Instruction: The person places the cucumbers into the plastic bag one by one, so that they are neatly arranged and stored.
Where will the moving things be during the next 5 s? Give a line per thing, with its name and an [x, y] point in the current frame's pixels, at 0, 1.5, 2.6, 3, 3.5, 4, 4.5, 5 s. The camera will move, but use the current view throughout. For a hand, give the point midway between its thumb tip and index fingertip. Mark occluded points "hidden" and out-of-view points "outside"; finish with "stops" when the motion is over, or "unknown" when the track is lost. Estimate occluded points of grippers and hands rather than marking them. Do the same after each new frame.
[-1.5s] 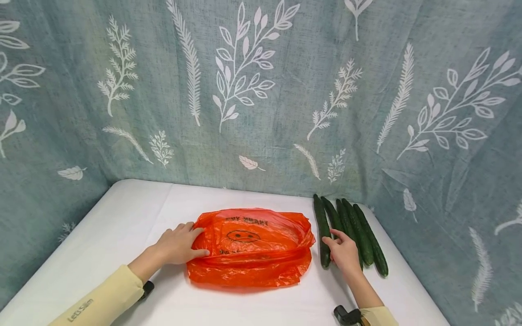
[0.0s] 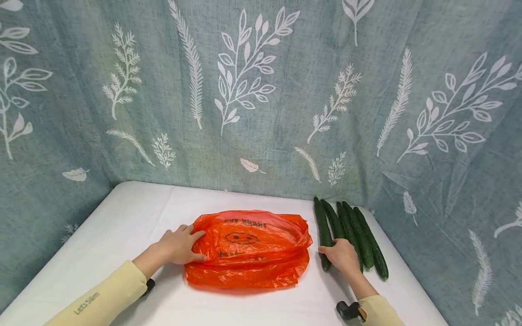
green cucumber: [324, 232] [319, 234] [320, 235] [322, 231] [323, 225] [318, 217] [303, 217] [283, 221]
right hand: [331, 243] [329, 246] [330, 245] [332, 243] [336, 235] [334, 227] [325, 225] [311, 226]

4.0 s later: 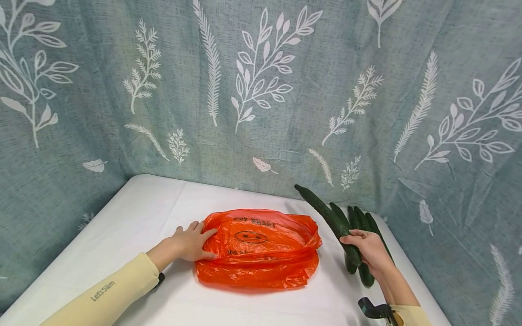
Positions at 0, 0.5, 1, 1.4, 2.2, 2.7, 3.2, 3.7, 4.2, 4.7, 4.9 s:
green cucumber: [333, 221] [318, 220] [299, 223] [285, 225] [266, 225] [264, 230] [263, 232] [261, 230] stops
right hand: [346, 232] [337, 229] [322, 230] [309, 232] [292, 227] [291, 234] [288, 236] [283, 232] [284, 226] [281, 226] [279, 220]

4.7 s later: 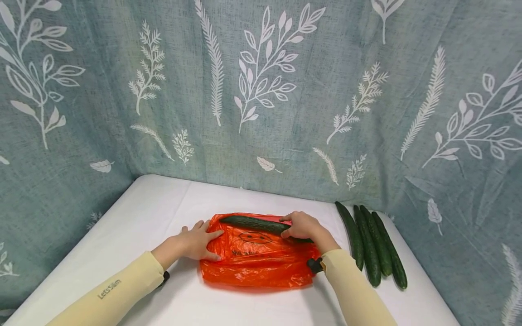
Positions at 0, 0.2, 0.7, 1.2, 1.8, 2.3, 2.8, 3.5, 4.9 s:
right hand: [286, 225] [283, 220] [279, 226] [278, 221] [292, 227] [304, 232] [309, 233] [312, 232] [316, 238]

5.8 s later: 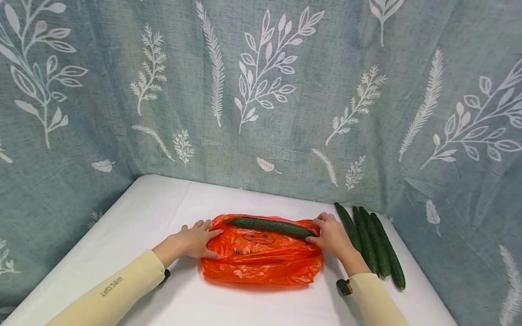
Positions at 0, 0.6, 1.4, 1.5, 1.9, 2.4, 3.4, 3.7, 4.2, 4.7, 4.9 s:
right hand: [312, 234] [308, 230] [307, 229] [308, 231] [309, 230] [324, 224] [358, 237] [359, 240] [358, 242] [356, 245] [355, 248]

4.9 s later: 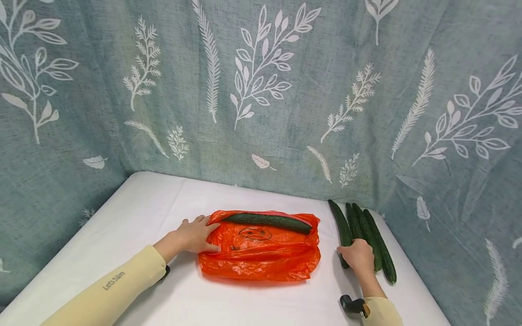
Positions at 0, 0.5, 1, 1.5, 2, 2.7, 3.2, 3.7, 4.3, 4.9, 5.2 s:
green cucumber: [345, 231] [339, 231] [338, 232] [337, 232] [337, 229] [341, 224] [336, 221] [321, 217] [299, 219] [278, 222] [270, 224]
right hand: [349, 243] [346, 244] [344, 244] [343, 244] [345, 240] [351, 233] [348, 228] [337, 225] [320, 226] [303, 227] [295, 226]

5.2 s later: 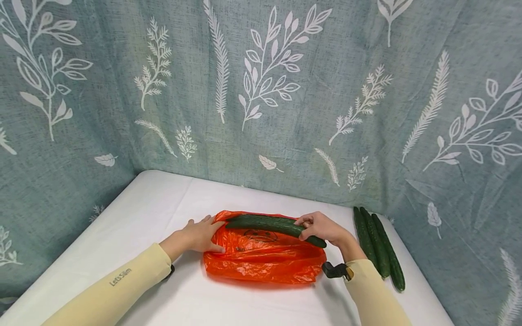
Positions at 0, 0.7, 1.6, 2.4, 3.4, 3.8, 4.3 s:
right hand: [301, 228] [294, 228] [303, 235] [314, 243] [306, 240] stops

